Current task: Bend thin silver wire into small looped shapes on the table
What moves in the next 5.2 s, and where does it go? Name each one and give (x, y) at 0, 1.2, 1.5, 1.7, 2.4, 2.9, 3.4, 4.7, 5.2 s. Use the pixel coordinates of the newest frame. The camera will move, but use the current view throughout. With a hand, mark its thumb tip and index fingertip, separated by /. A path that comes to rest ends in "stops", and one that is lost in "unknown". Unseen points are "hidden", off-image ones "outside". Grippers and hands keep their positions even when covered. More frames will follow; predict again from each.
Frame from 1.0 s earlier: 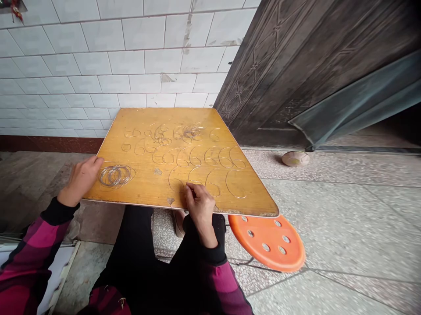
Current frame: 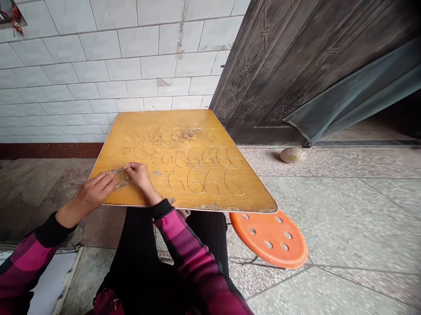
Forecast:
thin silver wire piece: (121, 176) (144, 181) (159, 187) (160, 190) (172, 190) (177, 175) (170, 197) (162, 208) (160, 206)
left hand: (109, 185)/(118, 184) (138, 170)/(136, 171) (155, 176)/(153, 178) (165, 185)/(164, 188) (166, 203)/(162, 206) (164, 202)/(159, 204) (167, 208)/(163, 213) (156, 207)/(156, 209) (154, 210)/(156, 212)
right hand: (124, 167)/(123, 171) (152, 183)/(151, 178) (169, 194)/(165, 186) (168, 187)/(166, 180) (193, 171)/(190, 171) (208, 170)/(207, 167) (171, 187)/(170, 185) (165, 193)/(165, 189) (163, 194)/(164, 190)

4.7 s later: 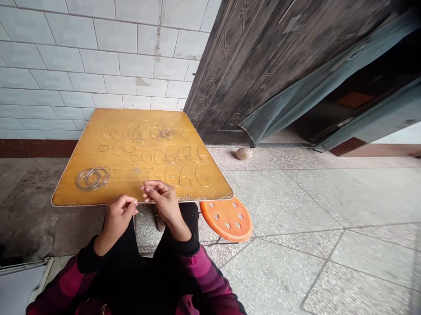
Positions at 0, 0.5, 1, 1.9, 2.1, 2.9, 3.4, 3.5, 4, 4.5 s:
thin silver wire piece: (142, 202) (140, 201) (148, 189) (126, 182) (127, 187) (123, 185) (121, 185) (120, 184) (117, 184) (123, 182)
left hand: (136, 202)/(136, 204) (134, 205)/(136, 207) (133, 211)/(135, 213) (129, 194)/(126, 197) (128, 195)/(126, 197) (124, 191)/(125, 192) (124, 192)/(126, 199) (124, 194)/(126, 201) (121, 192)/(123, 198) (126, 187)/(129, 191)
right hand: (144, 188)/(144, 184) (143, 189)/(144, 185) (156, 179)/(156, 176) (145, 211)/(143, 207) (147, 207)/(145, 203) (138, 194)/(128, 188) (140, 195)/(127, 190) (139, 196)/(127, 192) (136, 197)/(133, 190) (138, 195)/(138, 189)

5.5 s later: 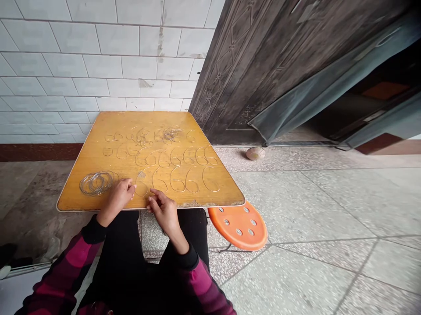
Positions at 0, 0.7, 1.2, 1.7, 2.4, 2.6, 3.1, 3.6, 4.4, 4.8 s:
thin silver wire piece: hidden hidden hidden (101, 177) (99, 174) (101, 174) (96, 174) (91, 175) (130, 182) (138, 194)
right hand: (150, 197)/(149, 191) (149, 199)/(147, 197) (149, 200)/(146, 197) (115, 185)/(110, 182) (105, 176)/(108, 182) (106, 174)/(108, 179) (96, 174)/(95, 174) (97, 176)/(96, 177) (144, 198)/(134, 191) (153, 196)/(149, 194)

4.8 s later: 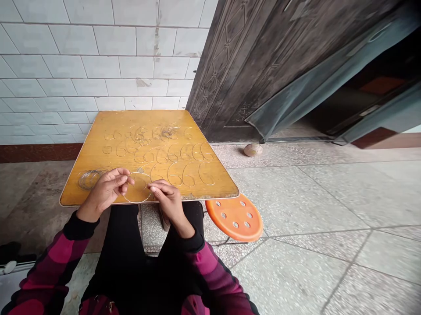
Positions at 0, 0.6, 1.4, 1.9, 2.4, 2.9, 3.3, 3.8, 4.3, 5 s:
thin silver wire piece: (136, 187) (148, 212) (148, 186) (144, 195) (148, 184) (140, 192) (146, 183) (125, 179) (119, 176) (121, 174)
left hand: (128, 178)/(128, 174) (140, 191)/(140, 189) (142, 202)/(140, 204) (144, 199)/(145, 200) (143, 203)/(142, 207) (141, 199)/(142, 202) (142, 204)/(142, 209) (129, 186)/(126, 187) (127, 188)/(125, 190) (125, 188)/(129, 192)
right hand: (150, 188)/(146, 187) (146, 192)/(144, 184) (165, 179)/(163, 177) (150, 185)/(145, 184) (159, 170)/(157, 171) (140, 187)/(138, 186) (153, 167)/(153, 166) (144, 198)/(144, 191) (153, 194)/(152, 191) (145, 189)/(132, 181)

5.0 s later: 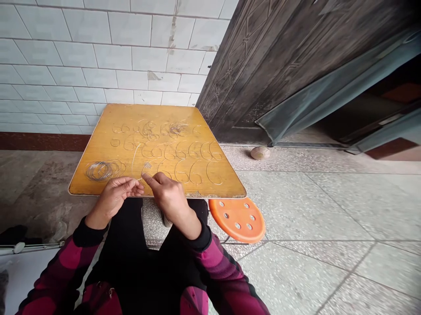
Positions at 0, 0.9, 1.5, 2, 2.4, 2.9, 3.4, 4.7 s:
thin silver wire piece: (132, 167) (129, 171) (138, 179) (128, 169) (140, 174) (135, 174) stops
left hand: (136, 181)/(139, 186) (134, 184)/(136, 191) (138, 181)/(140, 184) (132, 175)/(131, 177) (135, 176)/(138, 180) (132, 175)/(134, 176) (131, 178)/(133, 178) (133, 184)/(135, 185)
right hand: (154, 183)/(142, 175) (149, 186)/(143, 180) (149, 186)/(146, 181) (149, 189)/(149, 177) (142, 193)/(142, 181) (138, 199)/(143, 181) (142, 193)/(143, 184) (146, 187)/(139, 181)

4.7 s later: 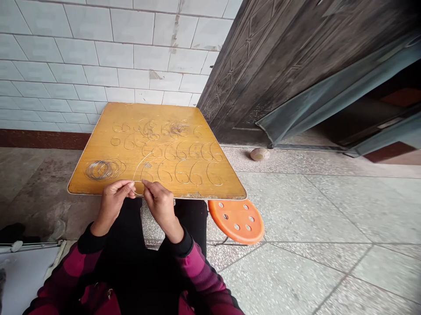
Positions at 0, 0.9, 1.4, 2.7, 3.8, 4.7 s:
bunch of looped silver wires: (189, 174) (189, 174) (189, 174) (203, 175) (168, 173) (160, 180)
left hand: (133, 184)/(135, 184) (129, 172)/(128, 175) (112, 175)/(112, 171) (142, 185)/(140, 173) (158, 187)/(164, 174) (140, 198)/(141, 197)
right hand: (146, 187)/(139, 181) (156, 189)/(153, 185) (159, 190)/(155, 187) (211, 177)/(212, 171) (162, 193)/(165, 172) (161, 200)/(153, 196)

